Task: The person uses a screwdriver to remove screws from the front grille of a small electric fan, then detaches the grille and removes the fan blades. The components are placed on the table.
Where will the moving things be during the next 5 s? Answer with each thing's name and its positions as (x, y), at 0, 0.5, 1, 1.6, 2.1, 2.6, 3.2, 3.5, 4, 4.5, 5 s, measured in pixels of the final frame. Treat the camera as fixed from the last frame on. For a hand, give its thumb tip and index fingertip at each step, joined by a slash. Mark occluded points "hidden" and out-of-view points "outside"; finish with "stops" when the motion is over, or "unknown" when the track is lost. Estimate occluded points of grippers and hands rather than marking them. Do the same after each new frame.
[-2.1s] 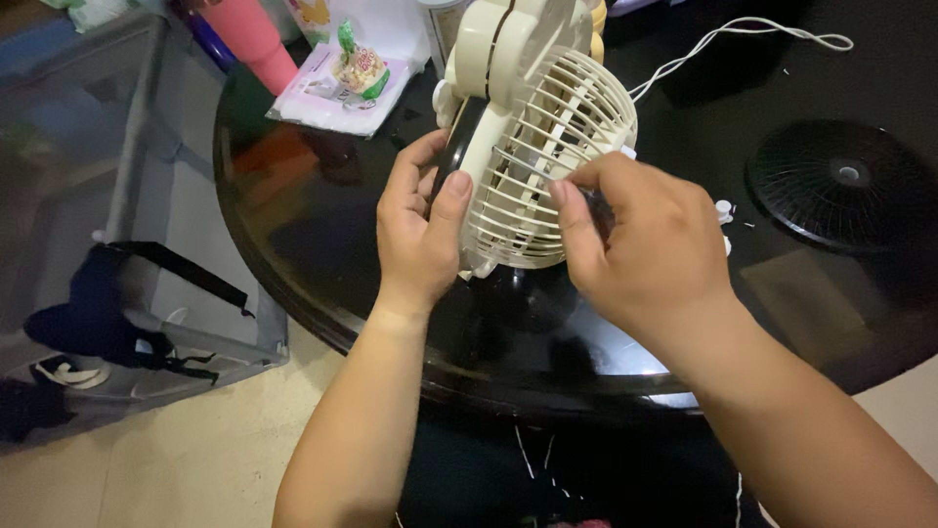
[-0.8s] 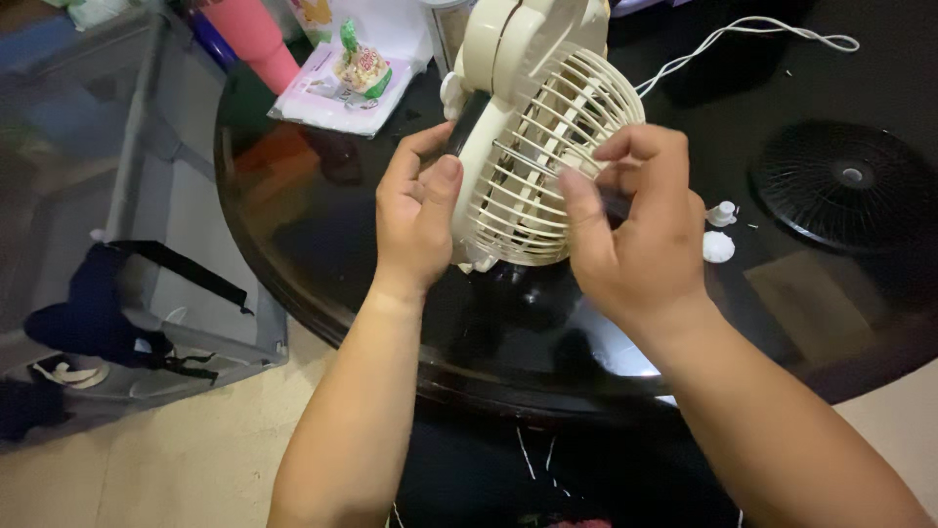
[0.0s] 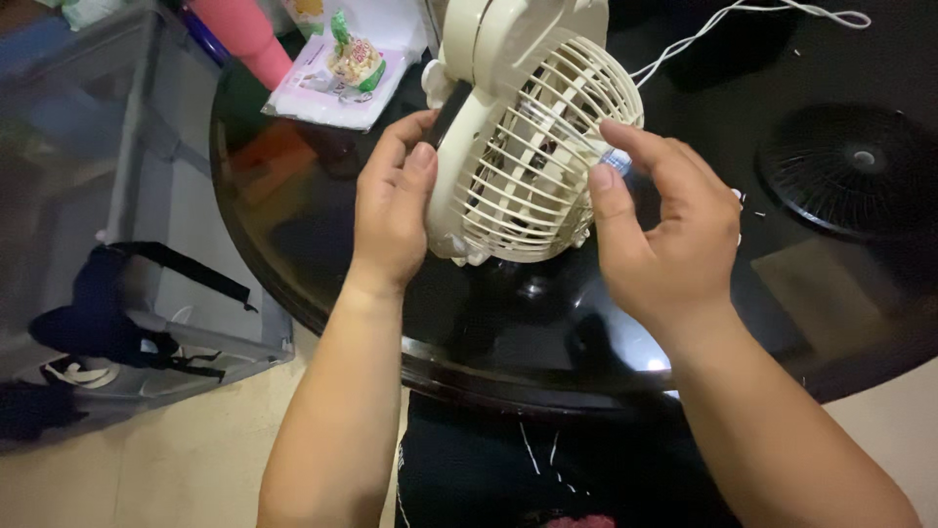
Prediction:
cream fan body with rear grille and blades: (545, 147) (528, 141) (524, 147) (546, 156) (607, 143) (623, 125) (620, 115) (644, 113) (656, 116) (639, 130) (634, 129)
cream dog-face front grille: (454, 144) (445, 138) (448, 147) (471, 154) (530, 152) (541, 144) (583, 127) (622, 133) (627, 140) (611, 155) (612, 156)
blue-handled screwdriver: (594, 147) (517, 153) (531, 157) (579, 144) (683, 104) (785, 69) (845, 101) (901, 54) (926, 19) stops
curved black plastic trim piece: (447, 116) (430, 114) (414, 147) (368, 169) (426, 245) (431, 245) (429, 238) (428, 241) hidden hidden hidden
curved black plastic trim piece: hidden hidden hidden hidden hidden hidden (474, 42) (497, 39) (514, 35) (498, 61) (491, 72)
left hand: (428, 148)/(449, 121) (417, 143)/(446, 148) (388, 144)/(426, 162) (341, 168)/(388, 166) (434, 251)/(422, 237) (438, 260)/(426, 235) (421, 258)/(420, 232) (430, 260)/(424, 237) (522, 118)/(470, 44) (524, 117)/(483, 51) (509, 114)/(479, 60)
right hand: (595, 173)/(612, 156) (487, 197)/(554, 134) (491, 199)/(560, 143) (526, 191)/(587, 127) (604, 172)/(655, 106) (662, 137)/(718, 78) (725, 128)/(782, 102) (799, 86)/(856, 56) (818, 57)/(860, 50) (792, 65)/(839, 51) (795, 61)/(839, 50)

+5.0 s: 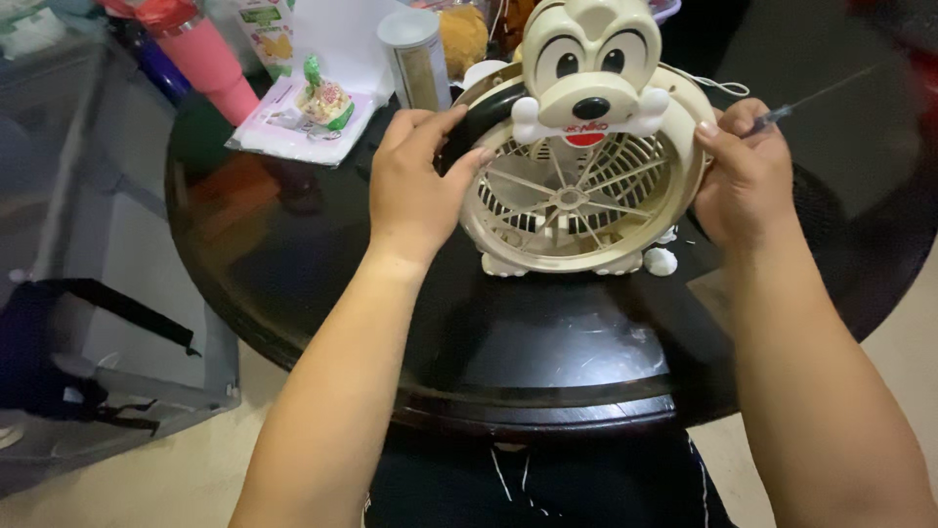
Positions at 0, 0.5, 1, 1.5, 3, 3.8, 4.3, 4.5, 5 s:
cream fan body with rear grille and blades: (586, 176) (590, 169) (582, 166) (578, 175) (563, 182) (557, 156) stops
cream dog-face front grille: (569, 198) (571, 188) (568, 187) (565, 196) (556, 205) (539, 332) (541, 351) stops
blue-handled screwdriver: (791, 107) (791, 113) (788, 105) (779, 105) (681, 165) (747, 443) (745, 485) (838, 446) (786, 351)
curved black plastic trim piece: (476, 120) (475, 128) (364, 170) (371, 250) (368, 266) stops
left hand: (485, 157)/(460, 110) (473, 166)/(456, 129) (383, 200)/(371, 177) (375, 259)/(359, 238) (491, 173)/(467, 106) (482, 385)/(456, 343) (491, 438)/(474, 421) (494, 438)/(473, 422) (499, 443)/(473, 425)
right hand: (706, 129)/(735, 123) (713, 127)/(738, 123) (709, 127)/(733, 126) (704, 129)/(735, 132) (659, 153)/(697, 141) (638, 378)/(713, 364) (660, 426)/(724, 424) (714, 400)/(763, 401) (704, 356)/(730, 356)

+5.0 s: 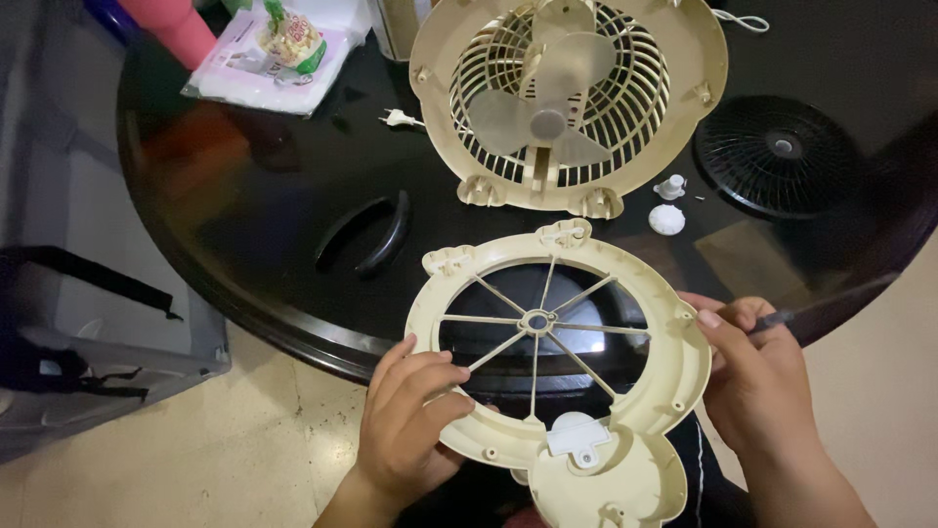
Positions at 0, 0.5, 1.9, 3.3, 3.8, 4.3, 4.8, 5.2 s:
cream dog-face front grille: (538, 324) (531, 320) (415, 296) (238, 156) stops
blue-handled screwdriver: (799, 311) (770, 299) (649, 249) (593, 247) (523, 259) stops
left hand: (493, 417)/(465, 401) (483, 400)/(445, 356) (304, 367)/(311, 320) (235, 214)/(158, 193) (459, 68)/outside (465, 44)/outside (467, 9)/outside (472, 10)/outside
right hand: (709, 317)/(737, 317) (694, 317)/(718, 327) (576, 274)/(601, 278) (556, 265)/(569, 273) (542, 270)/(546, 254) (705, 87)/(721, 79) (669, 4)/outside (662, 10)/outside

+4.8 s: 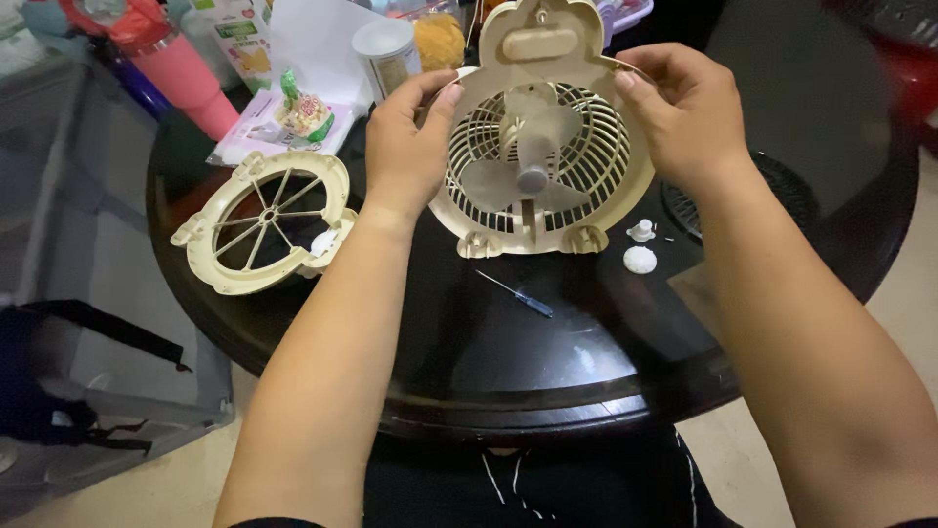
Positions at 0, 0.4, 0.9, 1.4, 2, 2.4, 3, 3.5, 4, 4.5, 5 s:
cream fan body with rear grille and blades: (538, 151) (538, 152) (538, 151) (538, 153) (538, 153) (536, 153) (524, 163) (511, 154) (521, 150) (487, 154) (483, 165)
blue-handled screwdriver: (517, 295) (517, 295) (517, 295) (517, 295) (517, 295) (517, 295) (517, 295) (517, 295) (521, 302) (568, 242) (501, 185)
left hand: (456, 92)/(450, 75) (460, 92)/(454, 78) (466, 113)/(460, 76) (464, 94)/(461, 81) (463, 92)/(459, 81) (455, 87)/(451, 74) (573, 125)/(563, 111) (518, 110)/(521, 110) (549, 143)/(515, 114) (432, 158)/(423, 125) (413, 169)/(419, 136)
right hand: (621, 80)/(621, 67) (616, 84)/(612, 67) (624, 80)/(606, 69) (622, 80)/(605, 73) (616, 83)/(604, 72) (632, 88)/(602, 70) (593, 119)/(574, 102) (569, 139)/(547, 118) (532, 324)/(545, 310) (600, 279)/(599, 269) (529, 212)/(536, 204)

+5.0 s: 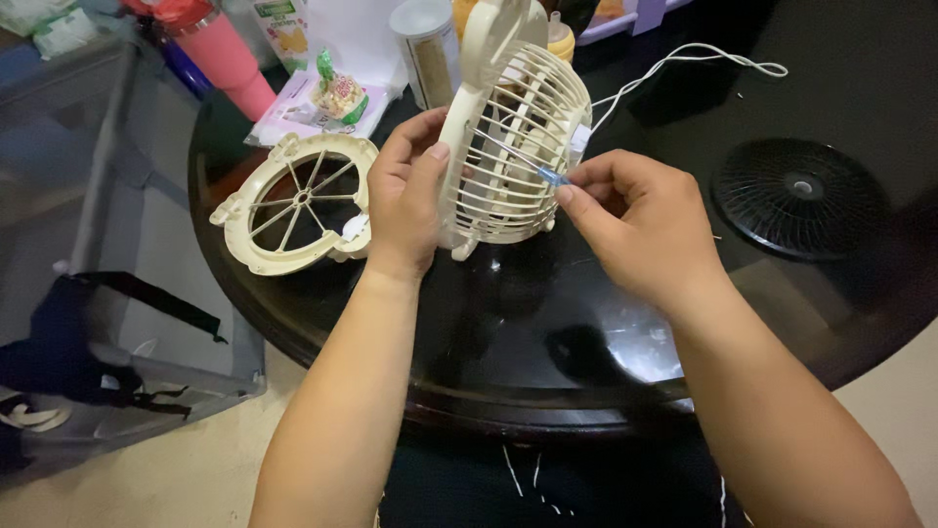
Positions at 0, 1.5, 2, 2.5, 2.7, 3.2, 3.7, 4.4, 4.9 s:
cream fan body with rear grille and blades: (516, 144) (517, 146) (521, 147) (523, 147) (522, 146) (563, 139) (550, 165) (572, 150) (583, 144)
blue-handled screwdriver: (533, 166) (543, 145) (547, 142) (549, 143) (550, 145) (631, 161) (749, 143) (623, 238) (563, 283)
left hand: (443, 147)/(450, 113) (459, 134)/(468, 114) (474, 144)/(478, 116) (476, 144)/(477, 116) (475, 143)/(477, 114) (540, 144)/(529, 124) (514, 228)/(515, 215) (487, 233)/(480, 217) (506, 243)/(499, 236)
right hand: (562, 194)/(569, 186) (551, 152)/(561, 141) (582, 127)/(589, 112) (576, 140)/(593, 109) (581, 132)/(592, 110) (651, 182)/(630, 158) (672, 179)/(713, 166) (658, 222)/(656, 219) (595, 277)/(593, 248)

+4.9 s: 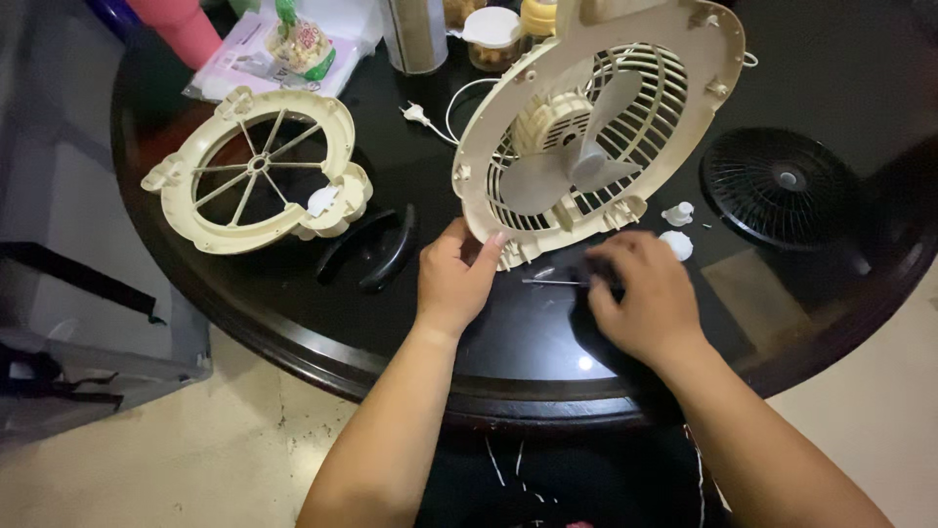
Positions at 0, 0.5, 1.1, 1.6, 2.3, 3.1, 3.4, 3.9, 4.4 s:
cream fan body with rear grille and blades: (589, 132) (589, 129) (591, 133) (587, 128) (571, 126) (576, 126) (577, 125) (575, 115) (577, 132)
left hand: (500, 236)/(491, 227) (522, 252)/(510, 239) (530, 256)/(515, 243) (517, 244)/(492, 217) (515, 75)/outside (487, 87)/(516, 10) (497, 88)/(512, 10) (506, 94)/outside (498, 101)/(464, 26)
right hand: (594, 275)/(594, 245) (569, 165)/(599, 138) (582, 162)/(605, 150) (570, 155)/(598, 135) (525, 164)/(565, 140) (525, 163)/(568, 142) (527, 158)/(571, 138) (531, 158)/(570, 134) (593, 196)/(609, 167)

